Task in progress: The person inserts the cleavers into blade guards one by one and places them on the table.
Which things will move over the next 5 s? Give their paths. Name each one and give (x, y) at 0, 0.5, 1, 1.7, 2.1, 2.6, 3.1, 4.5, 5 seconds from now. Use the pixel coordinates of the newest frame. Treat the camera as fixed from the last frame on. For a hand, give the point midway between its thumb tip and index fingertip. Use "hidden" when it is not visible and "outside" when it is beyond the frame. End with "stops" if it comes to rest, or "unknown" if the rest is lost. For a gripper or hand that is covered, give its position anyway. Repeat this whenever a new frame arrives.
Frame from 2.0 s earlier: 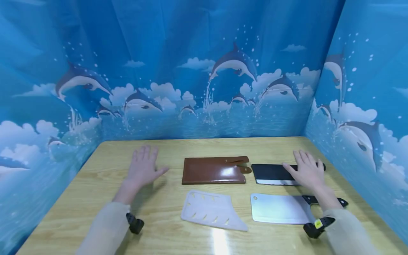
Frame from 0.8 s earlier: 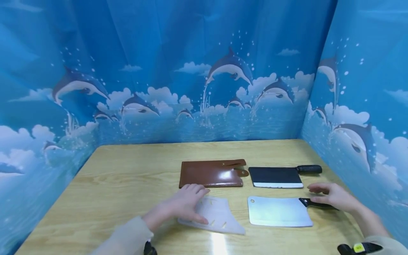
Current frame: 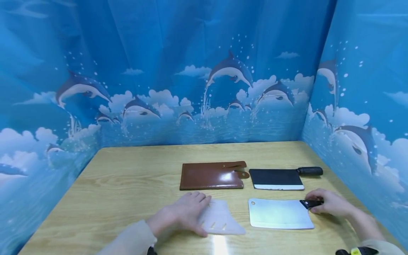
translucent white plastic blade guard: (210, 216) (205, 216) (200, 209) (199, 200) stops
silver cleaver with black riveted handle: (288, 213) (288, 213) (288, 214) (280, 200) (268, 190) (257, 184) (256, 183) (254, 186) (254, 190)
left hand: (209, 215) (202, 214) (198, 209) (197, 201) stops
right hand: (308, 205) (308, 205) (308, 205) (302, 197) (291, 187) (281, 181) (280, 180) (277, 186) (276, 189)

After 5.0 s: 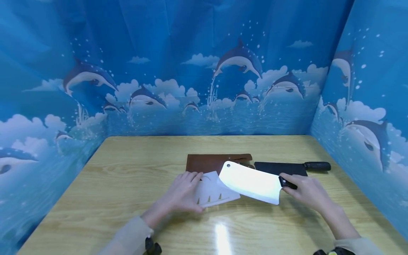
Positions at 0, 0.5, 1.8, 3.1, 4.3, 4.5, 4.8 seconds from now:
translucent white plastic blade guard: (205, 191) (203, 194) (202, 208) (196, 206) (212, 202) (212, 202) (212, 199)
silver cleaver with black riveted handle: (259, 184) (259, 194) (255, 210) (250, 214) (227, 202) (227, 202) (228, 198)
left hand: (203, 191) (198, 194) (197, 204) (189, 204) (203, 200) stops
right hand: (282, 183) (280, 188) (275, 199) (271, 206) (242, 196) (239, 194) (240, 191)

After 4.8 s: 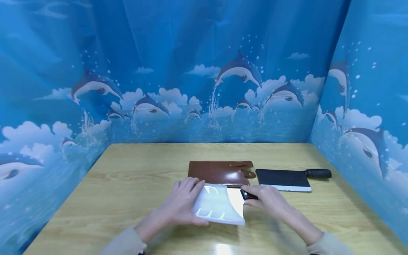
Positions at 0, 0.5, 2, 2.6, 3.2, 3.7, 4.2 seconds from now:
translucent white plastic blade guard: (214, 204) (219, 207) (238, 216) stops
silver cleaver with black riveted handle: (229, 203) (236, 207) (253, 215) stops
left hand: (205, 202) (209, 205) (230, 216) (214, 189) (197, 167) (204, 174) (205, 176)
right hand: (241, 196) (250, 198) (271, 208) (288, 190) (308, 170) (310, 173) (310, 176)

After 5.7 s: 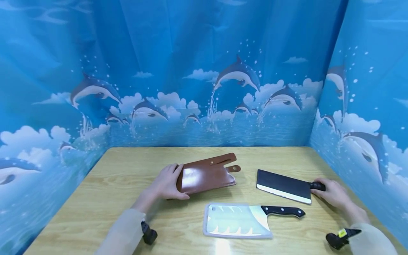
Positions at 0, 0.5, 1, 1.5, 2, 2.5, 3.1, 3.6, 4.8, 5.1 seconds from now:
brown leather sheath: (204, 176) (209, 180) (212, 182) (209, 183) (215, 186) (212, 188) (206, 183) (213, 184) (223, 186) (225, 188)
black-bladed cleaver: (289, 187) (286, 184) (277, 183) (271, 182) (263, 186) (260, 189) (254, 185) (254, 185) (267, 173) (270, 174)
left hand: (185, 180) (189, 182) (192, 184) (188, 185) (194, 187) (191, 188) (185, 185) (190, 185) (201, 187) (202, 188)
right hand: (311, 186) (309, 183) (300, 179) (293, 177) (283, 178) (282, 180) (285, 174) (278, 173) (262, 174) (263, 174)

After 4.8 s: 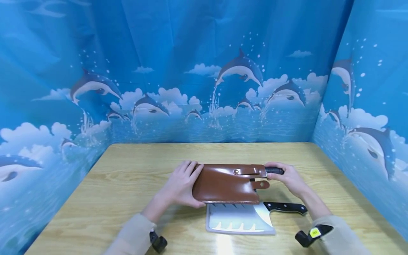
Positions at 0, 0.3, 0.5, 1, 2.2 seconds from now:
brown leather sheath: (226, 183) (228, 185) (228, 185) (226, 184) (241, 178)
black-bladed cleaver: (270, 170) (273, 171) (274, 172) (271, 169) (282, 167)
left hand: (203, 184) (205, 185) (204, 185) (202, 185) (221, 177)
right hand: (265, 170) (265, 171) (267, 172) (270, 169) (278, 168)

